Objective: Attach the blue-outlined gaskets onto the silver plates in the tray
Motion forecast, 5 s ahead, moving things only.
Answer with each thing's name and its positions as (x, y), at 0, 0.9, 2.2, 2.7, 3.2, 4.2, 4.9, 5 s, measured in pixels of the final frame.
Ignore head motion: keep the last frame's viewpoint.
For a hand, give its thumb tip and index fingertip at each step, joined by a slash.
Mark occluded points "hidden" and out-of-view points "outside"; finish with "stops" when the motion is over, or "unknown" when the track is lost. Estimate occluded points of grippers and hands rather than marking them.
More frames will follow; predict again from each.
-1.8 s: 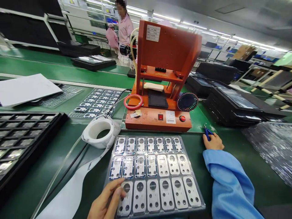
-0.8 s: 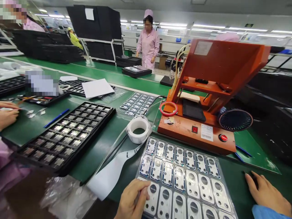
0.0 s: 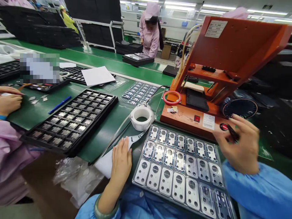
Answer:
black tweezers: (233, 133) (131, 118) (144, 117) (145, 117) (145, 119) hidden hidden hidden
left hand: (128, 150)/(127, 138) (110, 170)/(117, 154) (113, 155)/(116, 144) (121, 139)/(124, 138) (139, 133)/(136, 127) (138, 125)/(138, 127) (145, 124)/(147, 123) (144, 123)/(146, 123)
right hand: (210, 132)/(220, 122) (132, 123)/(134, 118) (143, 123)/(144, 115) (148, 125)/(144, 116) (146, 125)/(142, 117) (154, 123)/(150, 125) (156, 125)/(148, 124) (156, 126)/(149, 125)

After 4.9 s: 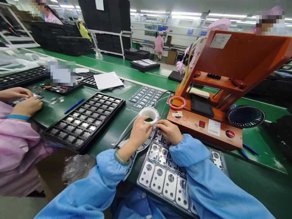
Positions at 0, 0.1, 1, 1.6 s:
blue-outlined gasket on clear film: hidden hidden (148, 119) (150, 140)
left hand: (150, 127)/(153, 126) (150, 125)/(152, 126) (139, 119)/(139, 119) (143, 154)/(148, 148)
right hand: (161, 128)/(154, 127) (161, 129)/(154, 128) (162, 131)/(157, 130) (171, 134)/(170, 137)

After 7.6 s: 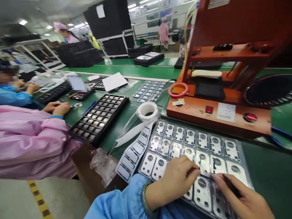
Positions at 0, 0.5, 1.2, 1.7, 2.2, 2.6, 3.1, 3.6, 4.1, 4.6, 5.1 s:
black tweezers: (231, 186) (230, 182) (217, 178) stops
blue-outlined gasket on clear film: (205, 166) (207, 163) (203, 161) stops
left hand: (199, 172)/(198, 173) (199, 167)/(200, 171) (197, 164)/(196, 168) (197, 164)/(197, 168) (197, 164)/(196, 167) stops
right hand: (214, 180)/(214, 181) (216, 174)/(214, 178) (212, 173)/(208, 174) (212, 173)/(208, 173) (212, 174)/(208, 173) (212, 173)/(208, 173) (212, 173)/(209, 173) (212, 174)/(209, 174) (210, 174)/(209, 175) stops

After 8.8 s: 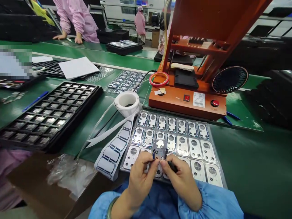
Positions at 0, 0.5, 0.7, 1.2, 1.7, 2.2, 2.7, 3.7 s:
black tweezers: (172, 166) (172, 167) (175, 164) (178, 160) (182, 159) (185, 159) (186, 160) (185, 161)
blue-outlined gasket on clear film: (160, 150) (159, 150) (159, 149) (163, 152) (164, 153) (166, 155) (166, 158) (166, 161)
left hand: (154, 162)/(155, 161) (155, 159)/(151, 145) (155, 160)/(151, 146) (157, 162)/(156, 148) (159, 160)/(159, 146) (160, 162)/(162, 149) (159, 166)/(160, 151) (160, 162)/(157, 148)
right hand: (162, 161)/(164, 172) (161, 161)/(164, 172) (164, 160)/(163, 166) (166, 155)/(167, 165) (170, 153)/(167, 159) (172, 154)/(169, 157) (173, 153)/(169, 157) (172, 155)/(169, 160)

